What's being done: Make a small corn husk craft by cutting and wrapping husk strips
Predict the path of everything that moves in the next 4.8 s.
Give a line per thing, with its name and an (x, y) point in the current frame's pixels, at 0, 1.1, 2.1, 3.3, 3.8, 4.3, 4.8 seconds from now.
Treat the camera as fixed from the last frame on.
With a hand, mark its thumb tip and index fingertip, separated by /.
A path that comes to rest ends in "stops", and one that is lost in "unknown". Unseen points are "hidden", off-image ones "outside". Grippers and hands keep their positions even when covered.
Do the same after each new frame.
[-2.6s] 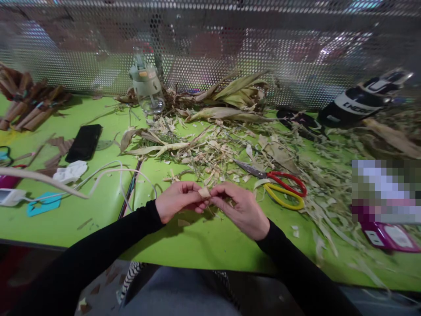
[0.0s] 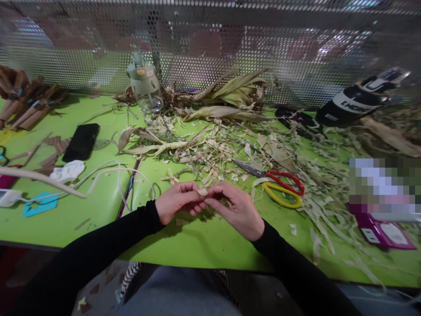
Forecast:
small pale corn husk piece: (203, 191) (205, 199) (204, 195) (207, 201) (212, 196) (207, 196) (207, 193)
left hand: (209, 193)/(199, 196) (206, 198)/(203, 198) (206, 195)/(200, 194) (211, 199)/(203, 197) (209, 202)/(204, 198) (208, 199)/(204, 195) (207, 195)/(201, 191)
right hand: (207, 198)/(207, 197) (208, 198)/(207, 197) (208, 197)/(207, 193) (211, 199)/(210, 201) (211, 195)/(211, 196) (209, 196)/(209, 194) (214, 192)/(211, 189)

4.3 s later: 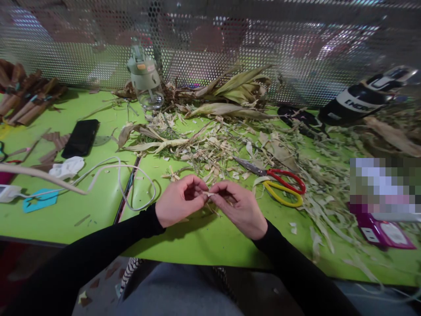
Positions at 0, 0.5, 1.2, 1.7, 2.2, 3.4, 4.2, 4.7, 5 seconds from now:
scissors with red and yellow handles: (272, 178) (272, 178) (272, 183) (259, 206) (260, 205) (257, 193) (267, 199) stops
small pale corn husk piece: (209, 194) (208, 190) (204, 186) (207, 190) (207, 191) (208, 193) (202, 189) (220, 173) (226, 168)
left hand: (209, 197)/(205, 192) (209, 192)/(202, 189) (201, 186)/(196, 184) (204, 193)/(200, 189) (204, 195)/(201, 192) (207, 194)/(200, 192) (208, 191)/(199, 188) (180, 169)/(176, 171) (171, 172)/(166, 173)
right hand: (210, 194)/(210, 192) (216, 190)/(213, 187) (282, 193)/(277, 184) (261, 214)/(257, 192) (266, 213)/(259, 192) (258, 195)/(264, 188) (206, 191)/(205, 189) (226, 174)/(225, 176) (227, 168)/(228, 170)

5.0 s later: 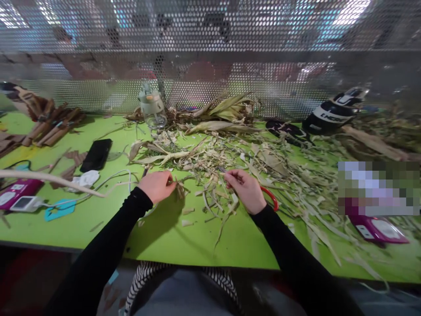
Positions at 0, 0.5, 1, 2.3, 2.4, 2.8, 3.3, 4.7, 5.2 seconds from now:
small pale corn husk piece: (223, 175) (198, 177) hidden hidden hidden hidden hidden hidden hidden
small tied corn husk craft: (180, 187) (194, 181) (202, 186) (200, 189) (200, 189) (204, 186) (204, 192) (207, 194) (202, 197)
left hand: (175, 181)/(170, 182) (200, 184)/(195, 179) (204, 185)/(201, 182) (201, 185)/(197, 185) (200, 186)/(196, 184) (204, 187)/(201, 184) (207, 193)/(205, 192) (207, 194)/(202, 191) (207, 203)/(202, 198)
right hand: (224, 175)/(225, 177) (203, 181)/(202, 182) (206, 187)/(205, 188) (206, 194)/(200, 194) (206, 194)/(200, 194) (208, 192)/(203, 191) (207, 190)/(206, 190) (211, 190)/(215, 190) (207, 196)/(205, 197)

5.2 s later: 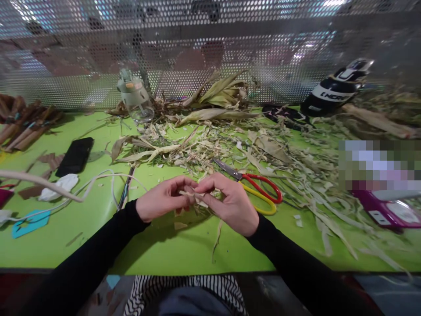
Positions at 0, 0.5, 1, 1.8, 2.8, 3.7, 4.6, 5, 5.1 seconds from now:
small tied corn husk craft: (193, 194) (195, 185) (195, 186) (194, 208) (194, 190) (197, 185) (200, 183) (196, 177) (199, 181)
left hand: (200, 201)/(195, 195) (196, 186)/(190, 182) (197, 188)/(193, 184) (196, 212)/(196, 206) (198, 193)/(195, 189) (195, 184)/(199, 178) (198, 190)/(198, 185) (198, 183)/(198, 181) (201, 187)/(199, 187)
right hand: (199, 192)/(197, 194) (196, 187)/(198, 184) (199, 190)/(199, 194) (198, 204)/(195, 208) (200, 189)/(200, 192) (203, 186)/(200, 190) (198, 189)/(197, 194) (199, 186)/(201, 172) (200, 185)/(200, 177)

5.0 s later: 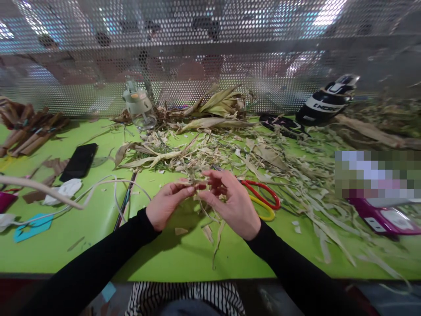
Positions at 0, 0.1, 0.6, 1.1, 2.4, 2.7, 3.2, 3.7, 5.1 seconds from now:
small tied corn husk craft: (197, 183) (200, 187) (190, 172) (168, 159) (173, 156) (223, 148) (226, 151) (239, 169) (193, 172)
left hand: (199, 188)/(199, 187) (202, 193)/(200, 193) (186, 179)/(188, 179) (161, 156)/(164, 156) (176, 156)/(176, 158) (213, 148)/(220, 147) (221, 152)/(225, 153) (233, 171)/(236, 179) (187, 165)/(185, 167)
right hand: (200, 191)/(202, 178) (201, 190)/(201, 182) (214, 173)/(213, 169) (210, 146)/(213, 148) (334, 62)/(304, 85) (241, 144)/(245, 147) (253, 148)/(256, 153) (247, 153)/(246, 157) (205, 176)/(203, 181)

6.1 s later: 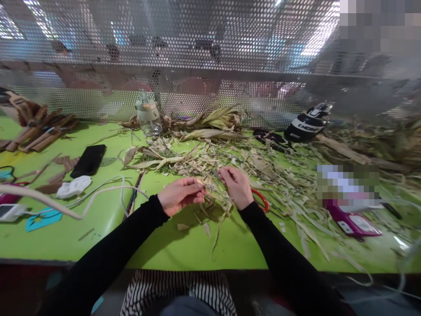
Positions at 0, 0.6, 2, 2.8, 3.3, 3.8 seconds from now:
small tied corn husk craft: (206, 186) (199, 179) (197, 177) (204, 184) (197, 174) (206, 186)
left hand: (203, 185)/(203, 187) (194, 176)/(194, 177) (193, 174)/(193, 175) (196, 178)/(200, 179) (192, 170)/(192, 173) (202, 188)/(203, 190)
right hand: (222, 169)/(218, 174) (204, 182)/(196, 179) (206, 183)/(203, 186) (215, 175)/(214, 180) (211, 180)/(210, 185) (205, 170)/(203, 173)

